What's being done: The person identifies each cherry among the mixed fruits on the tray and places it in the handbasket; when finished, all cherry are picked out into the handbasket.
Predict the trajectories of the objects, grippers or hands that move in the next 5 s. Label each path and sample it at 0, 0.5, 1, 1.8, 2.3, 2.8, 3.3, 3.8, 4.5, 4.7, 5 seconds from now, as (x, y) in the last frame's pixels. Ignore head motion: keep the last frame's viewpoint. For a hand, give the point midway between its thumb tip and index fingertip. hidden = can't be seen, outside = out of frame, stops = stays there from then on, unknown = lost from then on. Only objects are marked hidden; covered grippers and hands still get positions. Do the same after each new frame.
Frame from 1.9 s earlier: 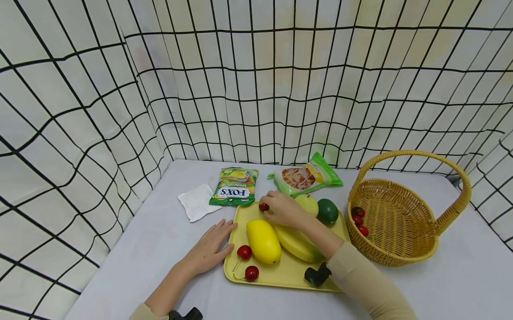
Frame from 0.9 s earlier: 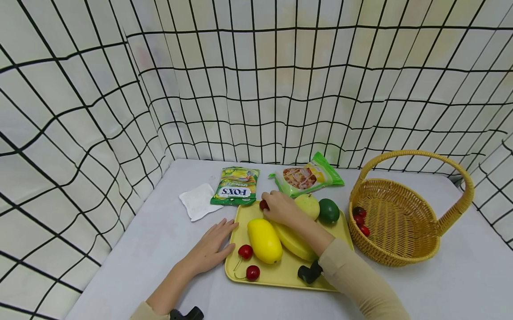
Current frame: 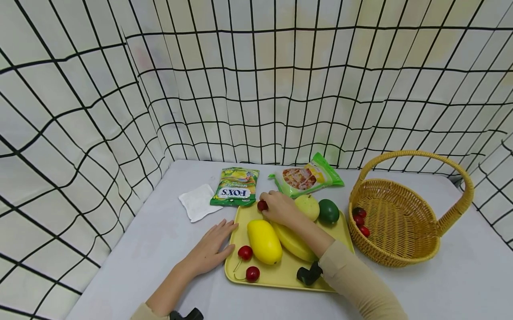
red cherry: (262, 205) (263, 203) (266, 203) (274, 213) (287, 216) (307, 214) (330, 212) (352, 209) (368, 210) (369, 212) (369, 215)
right hand: (253, 206) (253, 204) (256, 204) (264, 213) (277, 215) (296, 215) (320, 213) (341, 209) (357, 209) (357, 212) (356, 215)

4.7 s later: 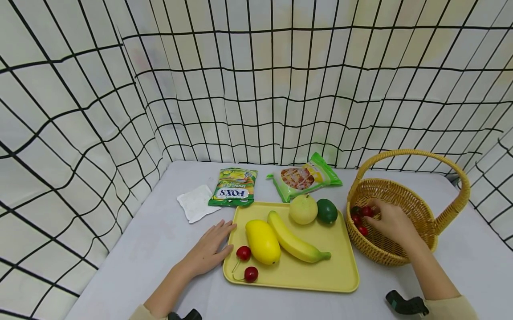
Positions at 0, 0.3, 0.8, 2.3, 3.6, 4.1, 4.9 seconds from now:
right hand: (355, 211) (355, 215) (354, 217) (357, 210) (317, 220) (288, 229) (248, 250)

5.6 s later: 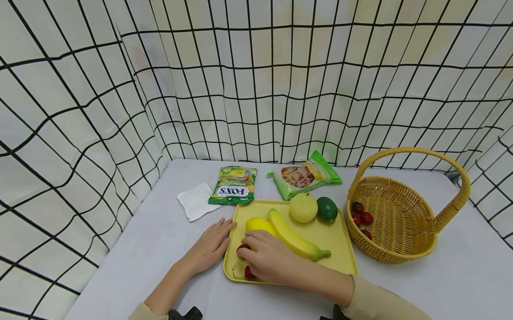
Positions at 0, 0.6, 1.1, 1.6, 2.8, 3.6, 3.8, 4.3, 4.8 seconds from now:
red cherry: (242, 250) hidden hidden hidden (246, 252) (274, 242) (282, 239) (304, 236) (324, 233)
red cherry: (250, 273) (250, 273) (245, 272) stops
right hand: (234, 257) (231, 254) (229, 254) (230, 256) (233, 250) (261, 242) (269, 240) (289, 237) (310, 232)

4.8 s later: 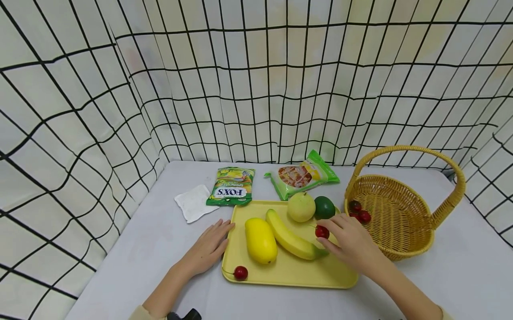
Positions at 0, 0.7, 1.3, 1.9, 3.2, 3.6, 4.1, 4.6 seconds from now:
red cherry: (322, 232) (351, 221) (364, 218) (365, 222) hidden hidden hidden (366, 228)
right hand: (308, 232) (338, 221) (350, 216) (351, 219) (353, 216) (344, 215) (325, 221) (299, 228)

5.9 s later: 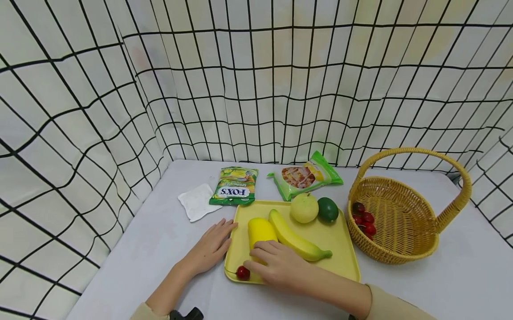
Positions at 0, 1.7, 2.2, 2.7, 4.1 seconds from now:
red cherry: (243, 273) (243, 272) (243, 270) (251, 262) (309, 234)
right hand: (241, 268) (232, 272) (232, 269) (240, 263) (299, 237)

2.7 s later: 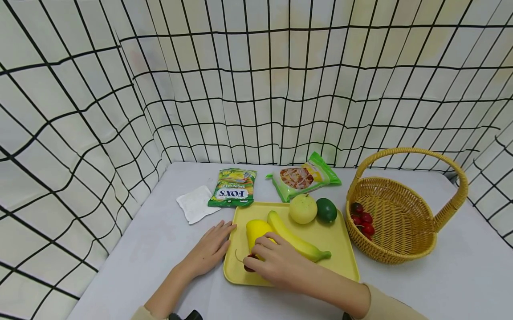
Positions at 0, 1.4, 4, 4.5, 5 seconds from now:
red cherry: (250, 264) (308, 235) (377, 221) stops
right hand: (239, 264) (297, 238) (364, 221) stops

